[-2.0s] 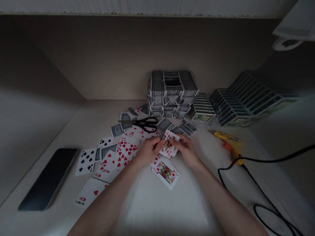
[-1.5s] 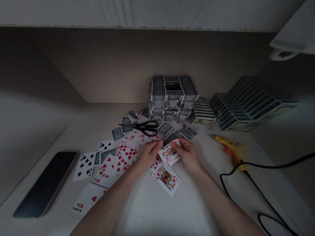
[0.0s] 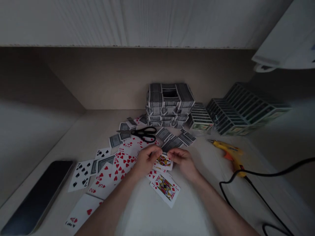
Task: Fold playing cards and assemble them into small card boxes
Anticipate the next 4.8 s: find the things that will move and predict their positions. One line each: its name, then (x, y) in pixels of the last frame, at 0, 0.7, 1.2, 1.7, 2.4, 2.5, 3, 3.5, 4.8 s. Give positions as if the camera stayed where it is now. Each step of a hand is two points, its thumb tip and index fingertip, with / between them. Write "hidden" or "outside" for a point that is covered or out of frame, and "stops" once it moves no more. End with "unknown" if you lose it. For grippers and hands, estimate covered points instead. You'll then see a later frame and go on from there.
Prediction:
queen of hearts card folded together with a second card: (164, 161) (165, 167) (165, 166) (164, 166) (163, 150) stops
left hand: (162, 152)/(161, 157) (164, 153)/(157, 161) (164, 153)/(156, 160) (164, 154)/(156, 161) (163, 151)/(162, 149) (162, 151)/(162, 148) (161, 148)/(161, 149) (163, 152)/(163, 149) (162, 149)/(159, 152)
right hand: (167, 154)/(168, 158) (165, 157)/(165, 162) (169, 161)/(163, 160) (165, 157)/(164, 162) (170, 148)/(169, 151) (170, 149)/(168, 151) (169, 151)/(167, 151) (169, 151)/(168, 154) (168, 151)/(171, 154)

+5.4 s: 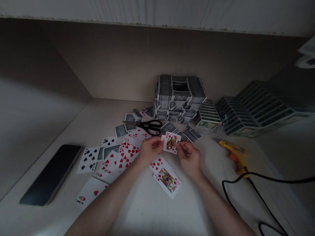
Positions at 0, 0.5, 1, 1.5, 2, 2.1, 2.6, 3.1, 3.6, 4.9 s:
queen of hearts card folded together with a second card: (171, 142) (168, 146) (168, 145) (167, 148) (172, 144) (173, 143) (173, 145) (171, 147) (168, 148) (167, 150)
left hand: (165, 143)/(167, 142) (163, 143)/(165, 143) (162, 143)/(163, 138) (161, 145)/(162, 144) (164, 143)/(166, 140) (162, 139)/(166, 141) (170, 146)/(171, 145) (167, 145)/(164, 150) (166, 142)/(162, 151) (163, 141)/(159, 154)
right hand: (176, 146)/(177, 148) (171, 152)/(169, 155) (173, 150)/(171, 154) (171, 156)/(170, 161) (175, 148)/(174, 152) (178, 144)/(175, 147) (177, 145)/(176, 150) (176, 146)/(174, 150) (171, 149)/(169, 152) (172, 145)/(169, 149)

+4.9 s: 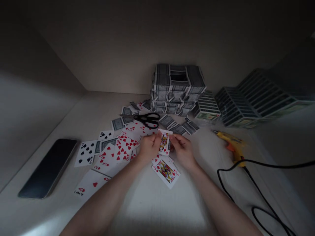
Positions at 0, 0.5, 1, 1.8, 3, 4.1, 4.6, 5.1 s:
left hand: (161, 134)/(156, 146) (161, 135)/(163, 131) (162, 135)/(163, 130) (162, 135)/(162, 135) (158, 137)/(160, 138) (164, 137)/(163, 138) (164, 136)/(161, 141) (163, 138)/(161, 141)
right hand: (170, 136)/(167, 141) (172, 136)/(168, 132) (172, 136)/(169, 134) (172, 137)/(170, 135) (173, 142)/(173, 138) (171, 137)/(171, 147) (166, 142)/(164, 150) (165, 141)/(166, 151)

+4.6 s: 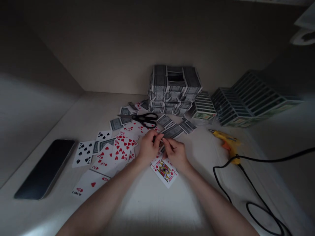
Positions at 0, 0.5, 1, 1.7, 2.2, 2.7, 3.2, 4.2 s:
left hand: (161, 135)/(159, 141) (161, 137)/(159, 141) (162, 135)/(159, 140) (162, 137)/(161, 144) (161, 141)/(164, 139) (159, 135)/(162, 137) (157, 132)/(160, 138) (155, 135)/(155, 141)
right hand: (164, 141)/(162, 149) (163, 140)/(163, 150) (163, 141)/(162, 148) (163, 140)/(159, 145) stops

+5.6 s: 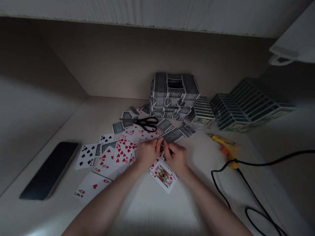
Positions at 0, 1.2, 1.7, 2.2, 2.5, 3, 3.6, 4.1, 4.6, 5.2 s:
right hand: (165, 145)/(167, 155) (169, 141)/(170, 152) (169, 141)/(169, 153) (169, 142)/(168, 152) (169, 141)/(170, 153) (170, 141)/(165, 139) (170, 141)/(166, 141) (171, 140)/(166, 140) (166, 141)/(166, 149) (168, 139)/(166, 141)

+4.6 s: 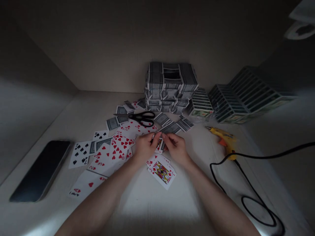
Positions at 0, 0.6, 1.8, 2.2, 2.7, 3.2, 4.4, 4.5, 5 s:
queen of hearts card folded together with a second card: (160, 145) (158, 141) (160, 132) (158, 137) (157, 139) (157, 140) (158, 143) (160, 145) (160, 146)
left hand: (160, 135)/(155, 145) (158, 134)/(154, 143) (156, 131)/(156, 130) (155, 132)/(156, 133) (152, 133)/(155, 131) (152, 134)/(154, 133) (158, 136)/(157, 137) (158, 138)/(157, 138) (158, 138)/(158, 135)
right hand: (163, 136)/(163, 144) (165, 134)/(163, 136) (165, 134)/(167, 137) (164, 135)/(164, 132) (164, 136)/(163, 135) (163, 137)/(161, 135) (166, 136)/(160, 136) (166, 134)/(157, 141) (163, 137)/(160, 145)

